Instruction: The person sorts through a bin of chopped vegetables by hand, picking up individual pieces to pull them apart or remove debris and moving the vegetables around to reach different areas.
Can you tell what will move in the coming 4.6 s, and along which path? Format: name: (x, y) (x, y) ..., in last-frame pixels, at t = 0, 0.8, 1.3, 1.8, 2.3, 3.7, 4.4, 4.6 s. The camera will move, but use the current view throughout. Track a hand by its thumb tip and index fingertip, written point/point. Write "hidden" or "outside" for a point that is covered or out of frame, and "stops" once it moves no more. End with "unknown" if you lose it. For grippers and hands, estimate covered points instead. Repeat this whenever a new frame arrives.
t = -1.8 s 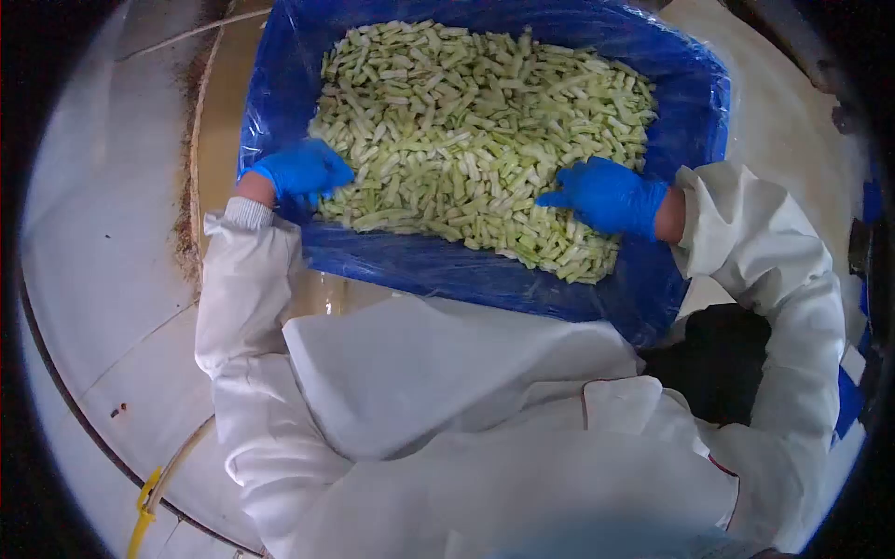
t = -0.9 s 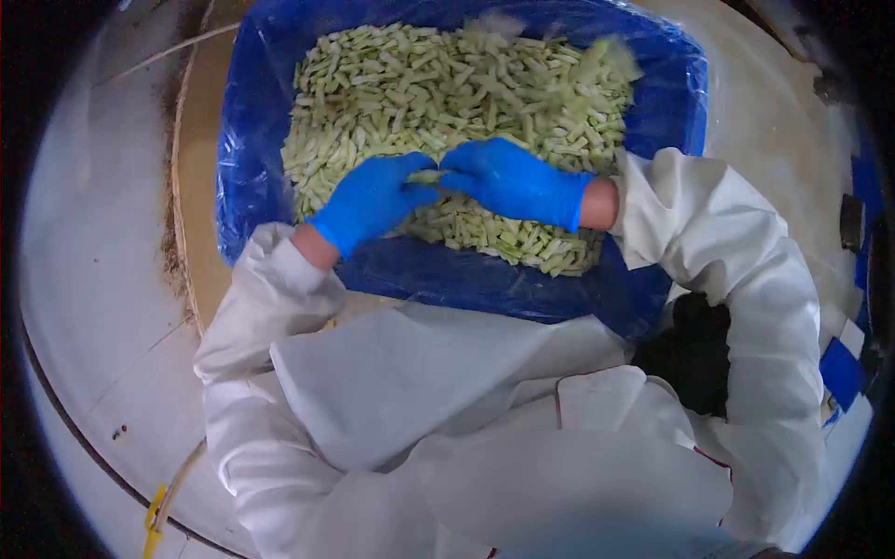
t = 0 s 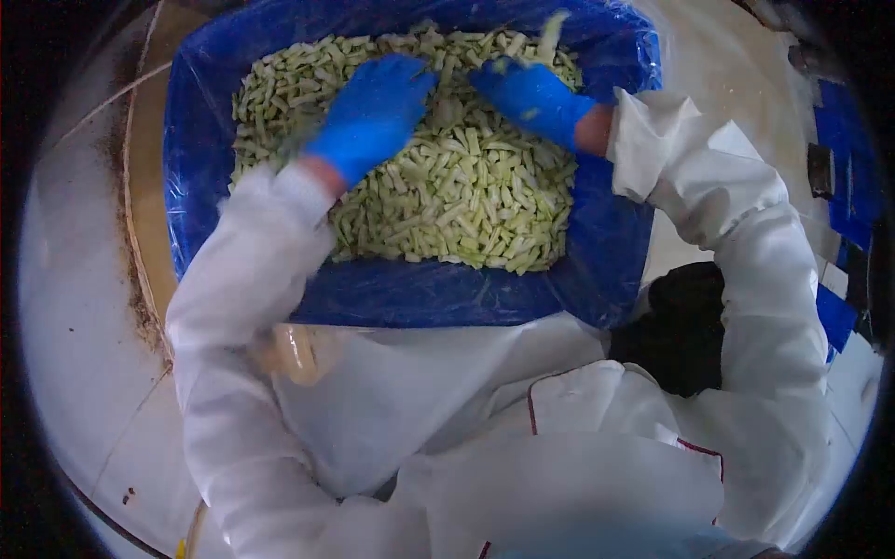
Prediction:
pale green vegetable piece: hidden (458, 207) (464, 221) (517, 262) hidden hidden hidden hidden
left hand: (419, 117)/(424, 76) (454, 220)/(457, 185) (441, 237)/(432, 221) (346, 181)/(364, 156) (353, 124)/(358, 106) (322, 173)/(337, 146) (328, 152)/(329, 111) (324, 167)/(318, 139)
right hand: (501, 103)/(482, 81) (478, 232)/(478, 203) (466, 244)/(461, 233) (512, 276)/(498, 273) (471, 65)/(448, 55) (555, 147)/(529, 131) (595, 137)/(575, 119) (534, 88)/(517, 72)

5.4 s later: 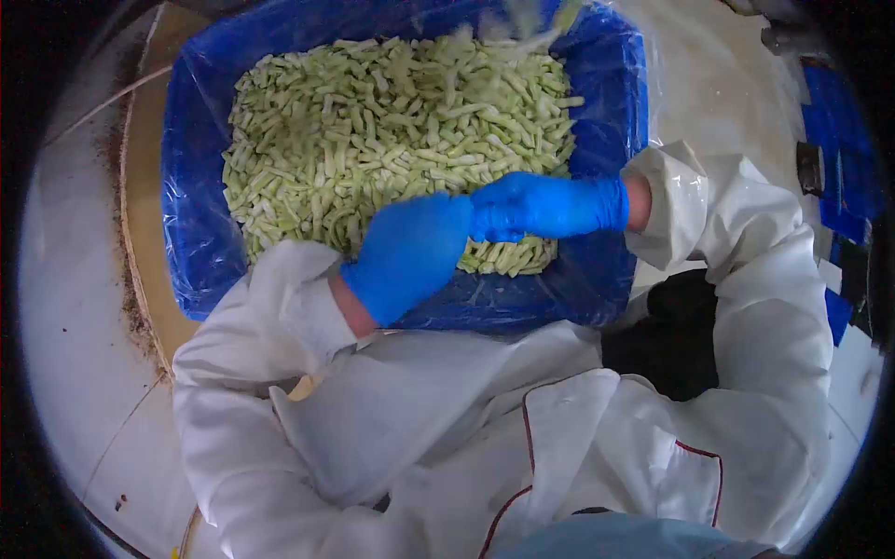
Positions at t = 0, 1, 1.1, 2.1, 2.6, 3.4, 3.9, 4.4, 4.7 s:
curved pale vegetable strip: hidden (470, 165) (464, 169) (451, 226) (404, 233) hidden hidden hidden hidden
left hand: (454, 237)/(453, 229) (470, 183)/(467, 160) (469, 195)/(466, 170) (437, 253)/(427, 238) (421, 247)/(410, 230) (363, 241)/(352, 237) (453, 107)/(466, 74) (286, 133)/(267, 96) (354, 202)/(340, 164)
right hand: (479, 232)/(476, 240) (494, 180)/(483, 159) (487, 197)/(476, 178) (471, 235)/(471, 226) (529, 199)/(531, 189) (523, 274)/(531, 280) (747, 172)/(748, 162) (534, 120)/(525, 109) (554, 176)/(539, 157)

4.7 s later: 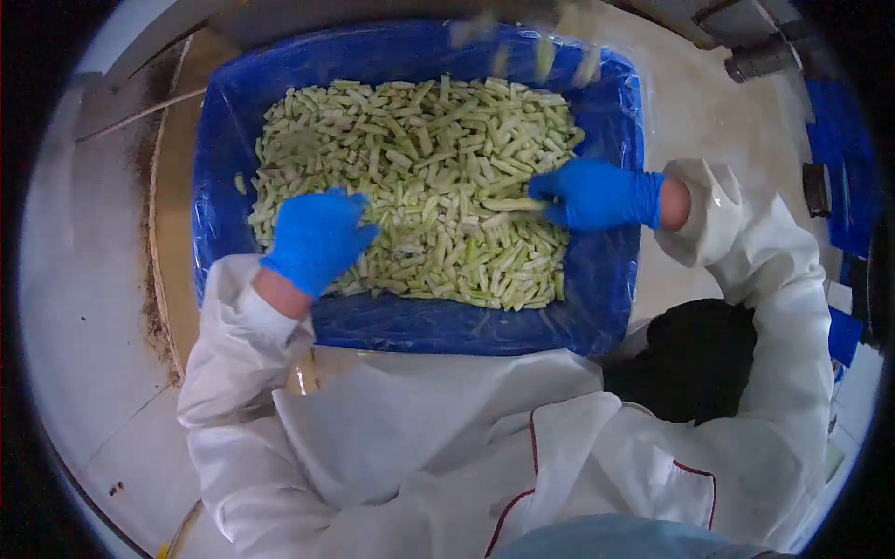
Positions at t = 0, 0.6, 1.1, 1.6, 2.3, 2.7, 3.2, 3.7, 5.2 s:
pale green vegetable stick: (513, 204) (499, 275) (442, 204) (509, 209) hidden hidden hidden hidden hidden
pale green vegetable stick: hidden hidden hidden hidden (428, 129) (454, 132) (533, 304) (504, 250) hidden
left hand: (372, 235)/(361, 199) (494, 297)/(477, 278) (472, 217)/(455, 215) (496, 215)/(493, 197) (435, 144)/(431, 124) (449, 143)/(447, 138) (496, 310)/(495, 297) (479, 274)/(479, 239) (461, 226)/(459, 226)
right hand: (553, 216)/(540, 198) (509, 287)/(502, 297) (552, 144)/(535, 128) (521, 216)/(520, 220) (497, 147)/(482, 129) (476, 136)/(463, 130) (534, 298)/(543, 309) (494, 262)/(493, 263) (481, 203)/(472, 189)

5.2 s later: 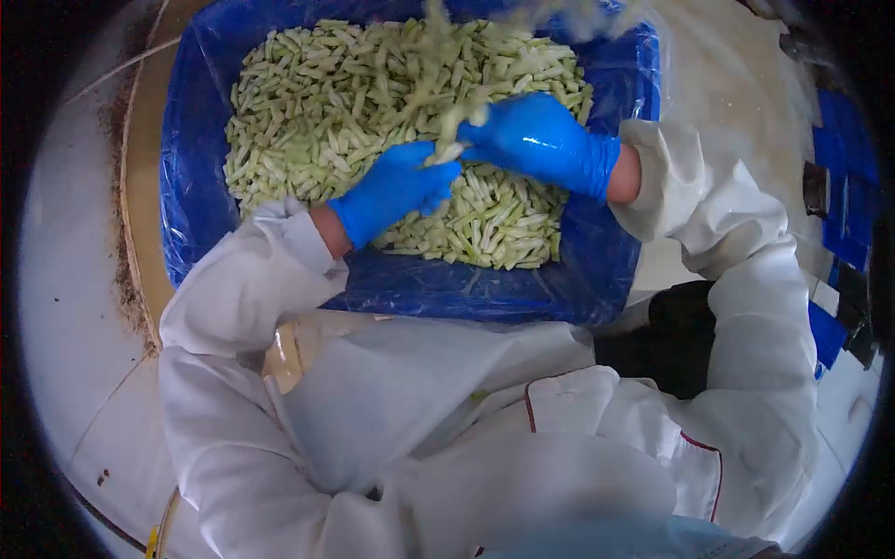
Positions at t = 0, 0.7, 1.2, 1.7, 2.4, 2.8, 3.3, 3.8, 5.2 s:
thick pale vegetable stick: (445, 154) (443, 202) (470, 350) (356, 141) (309, 143) (244, 138) (188, 116) (222, 121) (376, 204)
left hand: (455, 175)/(451, 176) (457, 209)/(441, 184) (475, 366)/(475, 343) (373, 156)/(352, 120) (324, 151)/(300, 124) (268, 136)/(259, 121) (212, 105)/(210, 92) (242, 115)/(245, 102) (369, 214)/(371, 197)
right hand: (479, 151)/(470, 135) (471, 217)/(464, 213) (529, 346)/(535, 332) (468, 84)/(460, 32) (547, 167)/(522, 148) (462, 164)/(428, 85) (265, 235)/(242, 215) (426, 231)/(387, 188) (397, 210)/(391, 206)

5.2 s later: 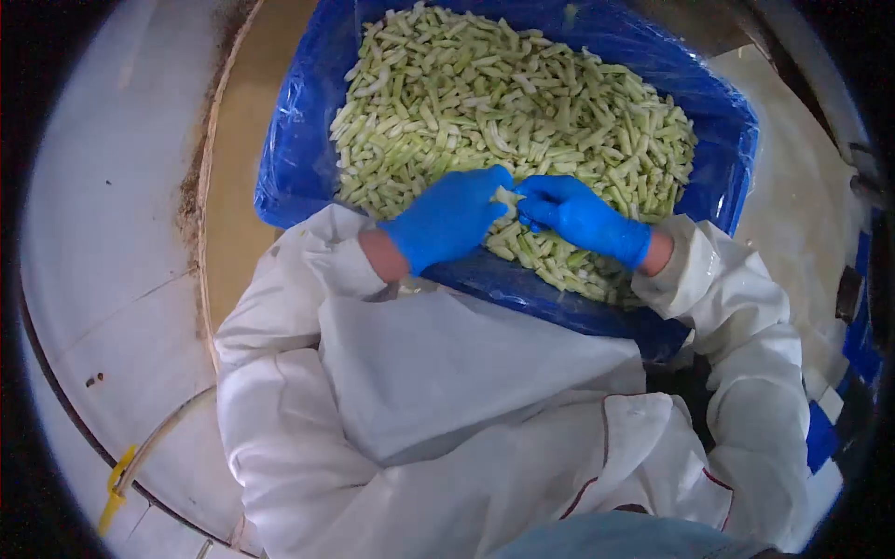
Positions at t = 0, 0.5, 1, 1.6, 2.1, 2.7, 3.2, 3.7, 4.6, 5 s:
slender pale vegetable strip: hidden hidden hidden (592, 241) (574, 217) (556, 205) (502, 156) (530, 177) hidden hidden
short green vegetable strip: hidden hidden hidden hidden (387, 40) (407, 97) hidden hidden hidden hidden
left hand: (501, 206)/(505, 191) (513, 170)/(542, 134) (508, 179)/(528, 146) (353, 117)/(367, 94) (388, 51)/(403, 20) (409, 77)/(401, 49) (494, 148)/(504, 128) (509, 186)/(521, 180) (498, 107)/(495, 87) (478, 134)/(476, 117)
right hand: (524, 210)/(514, 205) (566, 229)/(544, 187) (628, 161)/(616, 136) (607, 248)/(596, 233) (586, 229)/(580, 214) (574, 223)/(559, 207) (519, 170)/(521, 156) (549, 171)/(532, 198) (713, 220)/(714, 198) (606, 222)/(598, 174)

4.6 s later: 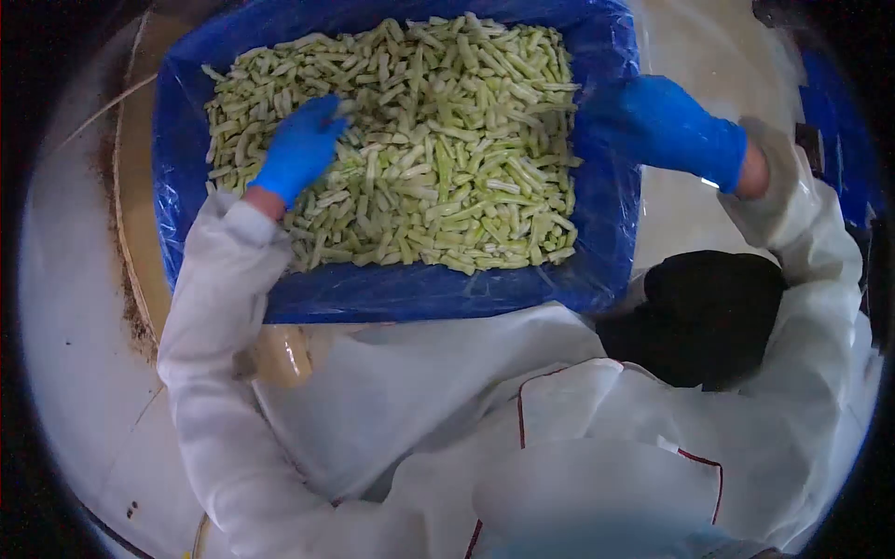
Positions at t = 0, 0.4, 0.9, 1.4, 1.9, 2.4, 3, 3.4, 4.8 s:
whitish vegetable piece: hidden (325, 151) (273, 113) (381, 194) (403, 201) (393, 205) (399, 207) (387, 207) (352, 270)
small green vegetable scrap: hidden hidden hidden hidden hidden (529, 121) (552, 115) (625, 127) hidden
left hand: (341, 122)/(334, 103) (323, 163)/(318, 146) (287, 127)/(281, 115) (374, 211)/(379, 186) (399, 221)/(386, 202) (386, 221)/(378, 205) (393, 223)/(383, 205) (380, 220)/(374, 200) (339, 272)/(357, 264)
right hand: (605, 137)/(599, 112) (487, 188)/(459, 143) (294, 204)/(285, 169) (501, 211)/(474, 187) (543, 96)/(527, 84) (545, 123)/(536, 116) (565, 125)/(543, 107) (634, 119)/(616, 117) (342, 243)/(309, 229)

